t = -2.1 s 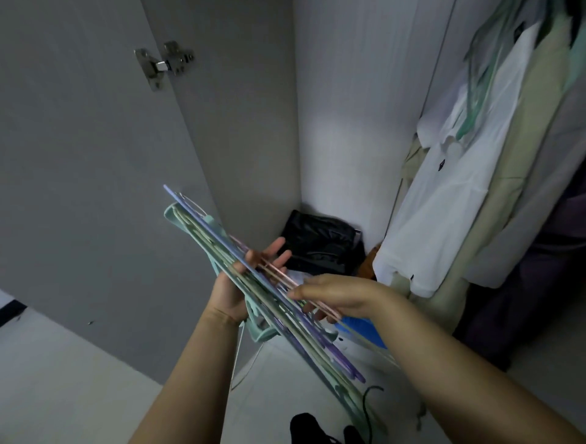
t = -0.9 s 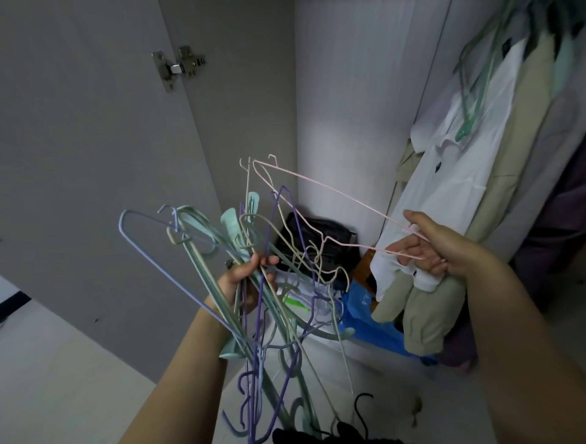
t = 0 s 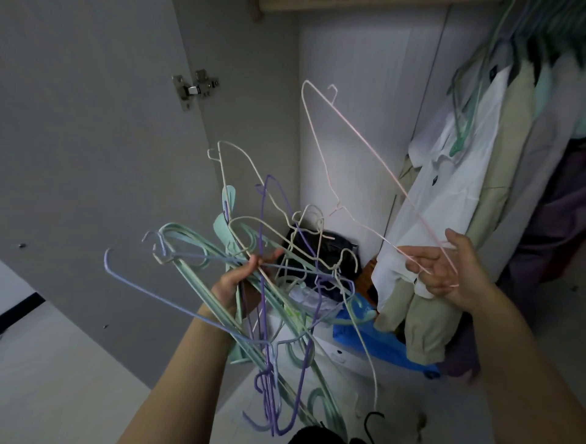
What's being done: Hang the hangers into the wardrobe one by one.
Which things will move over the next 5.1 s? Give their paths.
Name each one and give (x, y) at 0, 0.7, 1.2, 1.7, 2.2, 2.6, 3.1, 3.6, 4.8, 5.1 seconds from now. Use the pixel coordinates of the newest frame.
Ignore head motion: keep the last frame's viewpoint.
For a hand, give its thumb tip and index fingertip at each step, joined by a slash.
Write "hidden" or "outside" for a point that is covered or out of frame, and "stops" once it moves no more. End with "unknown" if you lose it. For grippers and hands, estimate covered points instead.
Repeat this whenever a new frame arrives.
bunch of assorted hangers: (261, 311) (250, 294) (246, 287) (234, 275) (230, 271) (227, 276) (229, 286) (232, 285) stops
pink wire hanger: (366, 183) (391, 168) (382, 153) (381, 137) (411, 174) (395, 152) (366, 135) (289, 201) (406, 99) (345, 111)
light blue wire hanger: (233, 298) (231, 279) (231, 281) (205, 270) (212, 263) (206, 270) (210, 282) (217, 276) (221, 278) (222, 278)
purple wire hanger: (288, 302) (283, 281) (281, 271) (259, 262) (262, 259) (261, 264) (257, 281) (265, 293) (262, 274) (262, 273)
mint green plastic hanger: (298, 293) (317, 268) (314, 258) (286, 231) (290, 233) (294, 246) (289, 276) (293, 292) (307, 258) (307, 258)
cream wire hanger: (261, 224) (256, 190) (245, 182) (225, 185) (234, 180) (235, 185) (234, 193) (247, 204) (239, 203) (239, 203)
left hand: (266, 250)/(268, 262) (266, 235)/(270, 242) (256, 234)/(255, 244) (225, 224)/(226, 232) (232, 217)/(231, 225) (235, 227)/(243, 228) (238, 236)/(239, 245) (249, 245)/(251, 255) (234, 233)/(230, 246) (236, 232)/(233, 244)
right hand: (443, 230)/(398, 250) (456, 225)/(397, 242) (447, 212)/(388, 230) (444, 214)/(391, 225) (386, 275)/(380, 248) (406, 245)/(391, 240) (411, 225)/(395, 234) (382, 242)/(366, 229) (407, 229)/(398, 214) (396, 213)/(385, 204)

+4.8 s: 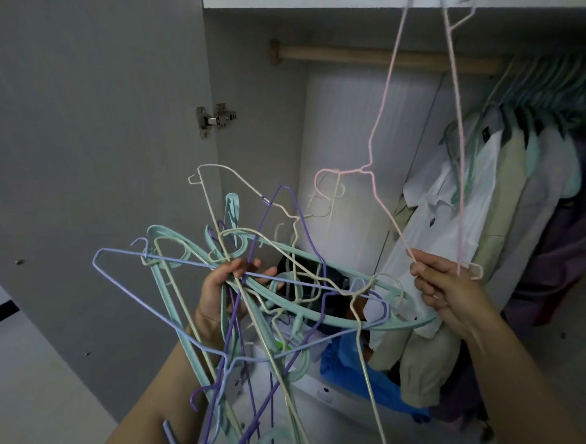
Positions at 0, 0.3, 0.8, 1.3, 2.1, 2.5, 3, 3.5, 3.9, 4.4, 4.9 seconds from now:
bunch of assorted hangers: (247, 316) (248, 315) (255, 311) (254, 307) (267, 284) (266, 295) (271, 299) (277, 310) (275, 297) (269, 264) (252, 274)
pink wire hanger: (417, 151) (361, 156) (322, 208) (368, 153) (301, 244) (304, 250) (297, 266) (325, 250) (357, 181) (419, 130) (469, 149)
light blue wire hanger: (233, 309) (234, 309) (246, 304) (245, 301) (258, 270) (253, 276) (250, 276) (262, 281) (262, 274) (251, 240) (233, 259)
purple wire hanger: (275, 307) (275, 306) (287, 306) (283, 303) (291, 285) (289, 301) (291, 304) (302, 320) (295, 307) (289, 275) (275, 285)
mint green plastic hanger: (320, 293) (320, 292) (327, 293) (323, 289) (318, 263) (313, 293) (312, 295) (312, 297) (311, 299) (308, 260) (297, 270)
cream wire hanger: (256, 233) (256, 234) (268, 230) (264, 227) (268, 215) (279, 217) (265, 229) (277, 232) (273, 233) (276, 197) (277, 197)
left hand: (250, 263)/(243, 276) (251, 262)/(246, 274) (262, 262)/(256, 273) (260, 259)/(254, 271) (275, 224)/(271, 237) (277, 235)/(277, 251) (285, 242)/(285, 250) (297, 244)/(299, 271) (288, 246)/(287, 261) (289, 219)/(275, 232) (276, 238)/(260, 240)
right hand: (414, 269)/(406, 255) (405, 253)/(395, 244) (418, 218)/(407, 210) (427, 228)/(420, 227) (392, 279)/(384, 245) (390, 260)/(373, 225) (352, 240)/(345, 223) (276, 257)/(279, 264) (363, 225)/(368, 204) (428, 160)/(434, 135) (434, 205)/(460, 178)

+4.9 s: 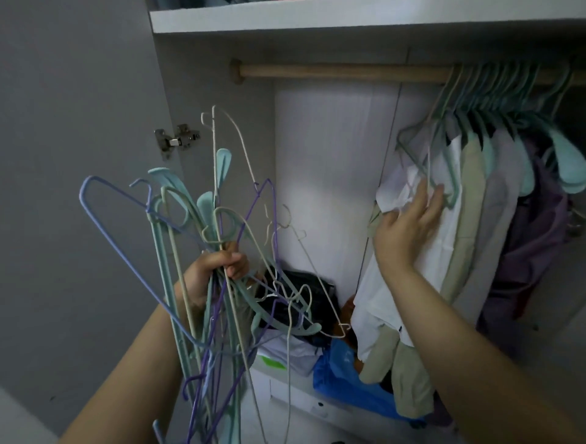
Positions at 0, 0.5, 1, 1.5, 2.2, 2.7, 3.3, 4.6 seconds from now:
bunch of assorted hangers: (218, 298) (191, 325) (193, 339) (195, 342) (241, 314) (244, 289) (260, 253) (242, 320)
pink wire hanger: (423, 156) (417, 171) stops
cream wire hanger: (307, 275) (277, 292) (297, 281) (329, 291) (312, 277) (319, 258) (388, 135) (416, 171)
cream wire hanger: hidden hidden hidden hidden hidden (280, 328) (286, 293) (293, 331)
light blue wire hanger: (197, 284) (163, 314) (172, 338) (187, 329) (228, 282) (232, 256) (249, 211) (220, 301)
purple wire hanger: (243, 307) (223, 321) (220, 354) (216, 354) (262, 323) (265, 299) (274, 267) (270, 320)
mint green plastic hanger: (266, 288) (242, 319) (229, 343) hidden hidden (281, 290) hidden hidden
cream wire hanger: (240, 215) (227, 228) (242, 255) (213, 266) (240, 236) (256, 211) (265, 183) (238, 237)
left hand: (242, 258)/(225, 261) (223, 292)/(206, 293) (229, 324)/(211, 325) (227, 301)/(239, 299) (263, 269)/(254, 279) (275, 239)/(280, 247) (287, 215)/(291, 215) (252, 262)/(273, 273)
right hand: (398, 212)/(419, 184) (292, 256)/(293, 256) (313, 224)/(310, 227) (357, 209)/(350, 207) (318, 256)/(348, 254) (325, 311)/(334, 304) (382, 132)/(375, 161) (260, 330)/(283, 265)

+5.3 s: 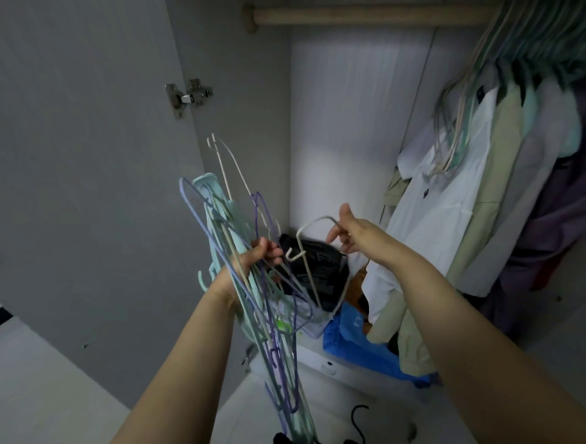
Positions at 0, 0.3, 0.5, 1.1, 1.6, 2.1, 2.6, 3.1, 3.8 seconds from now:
bunch of assorted hangers: (256, 293) (254, 282) (261, 263) (299, 213) (282, 227) (260, 275) (258, 289) (264, 283) (266, 287)
cream wire hanger: (320, 270) (353, 260) (362, 265) (421, 90) (458, 109) (448, 130) stops
light blue wire hanger: (245, 275) (258, 269) (263, 245) (309, 180) (279, 214) (247, 261) (254, 266) (288, 275) (292, 239)
purple wire hanger: (279, 302) (275, 292) (282, 272) (322, 240) (311, 242) (293, 281) (303, 276) (292, 284) (288, 302)
mint green plastic hanger: hidden hidden hidden hidden (321, 225) (297, 250) (294, 262) hidden hidden
cream wire hanger: (249, 215) (246, 205) (248, 185) (286, 122) (290, 157) (267, 195) (264, 217) (263, 215) hidden
left hand: (265, 242)/(276, 248) (272, 240)/(273, 248) (279, 220)/(278, 229) (321, 161)/(321, 178) (308, 189)/(307, 192) (276, 220)/(281, 229) (276, 240)/(281, 237) (276, 230)/(280, 238) (297, 235)/(295, 248)
right hand: (339, 201)/(325, 243) (355, 242)/(350, 221) (357, 245)/(349, 238) (433, 65)/(431, 55) (454, 102)/(472, 86) (306, 259)/(317, 266) (339, 249)/(334, 249) (357, 260)/(363, 274) (386, 221)/(381, 229)

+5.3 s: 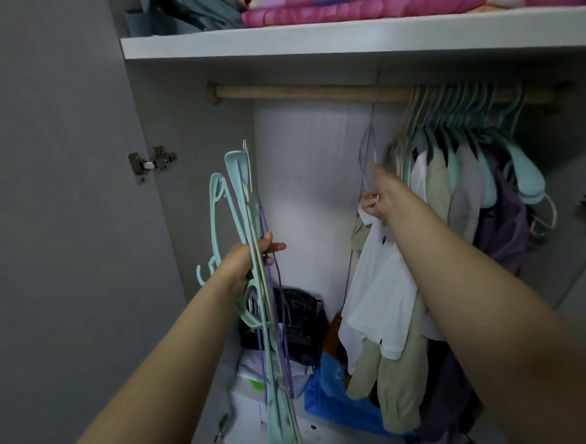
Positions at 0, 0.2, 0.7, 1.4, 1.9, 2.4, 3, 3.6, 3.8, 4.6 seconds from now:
bunch of assorted hangers: (256, 284) (259, 287) (244, 318) (243, 353) (236, 356) (233, 360) (239, 347) (260, 285) (261, 285) (235, 340)
light blue wire hanger: (369, 160) (391, 168) (386, 189) stops
purple wire hanger: (277, 298) (280, 301) (276, 317) (275, 353) (288, 343) (302, 370) (325, 323) (342, 160) (354, 152) (382, 181)
mint green plastic hanger: hidden hidden (276, 305) (281, 338) (280, 339) hidden hidden hidden hidden (278, 313)
cream wire hanger: (256, 233) (259, 236) (242, 254) (244, 280) (258, 281) (223, 309) (224, 292) (240, 224) (241, 229) (242, 264)
left hand: (270, 231)/(276, 240) (271, 236)/(284, 247) (255, 263)/(252, 274) (255, 300)/(269, 317) (262, 306)/(278, 316) (241, 306)/(230, 320) (244, 298)/(234, 322) (269, 246)/(263, 261) (267, 249)/(261, 262) (250, 281)/(238, 300)
right hand: (371, 164)/(364, 177) (388, 172)/(372, 183) (297, 306)/(296, 343) (296, 313)/(299, 331) (298, 226)/(289, 251) (301, 278)/(289, 275) (347, 299)/(338, 293) (373, 194)/(360, 178) (385, 184)/(378, 166) (311, 279)/(310, 266)

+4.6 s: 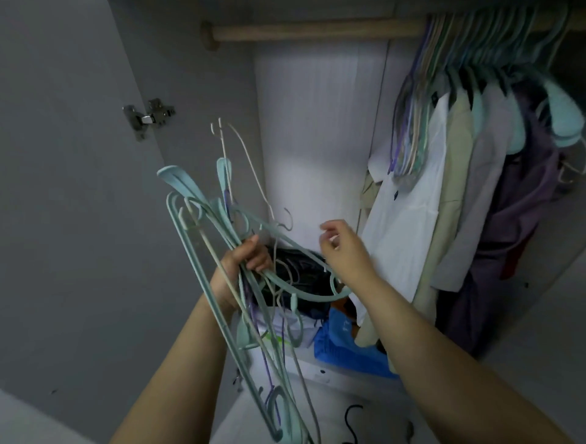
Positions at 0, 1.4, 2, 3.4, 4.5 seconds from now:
bunch of assorted hangers: (249, 293) (243, 285) (265, 241) (254, 306) (257, 327)
mint green plastic hanger: (291, 265) (329, 211) (370, 94) (410, 112) (410, 112)
cream wire hanger: (252, 220) (237, 229) (276, 189) (272, 216) (312, 159)
left hand: (261, 237)/(250, 255) (242, 223)/(241, 241) (285, 187)/(278, 198) (263, 244)/(269, 248) (265, 261)/(286, 255)
right hand: (322, 234)/(322, 222) (336, 274)/(335, 272) (357, 81)/(356, 112) (304, 255)/(302, 262) (344, 216)/(336, 219)

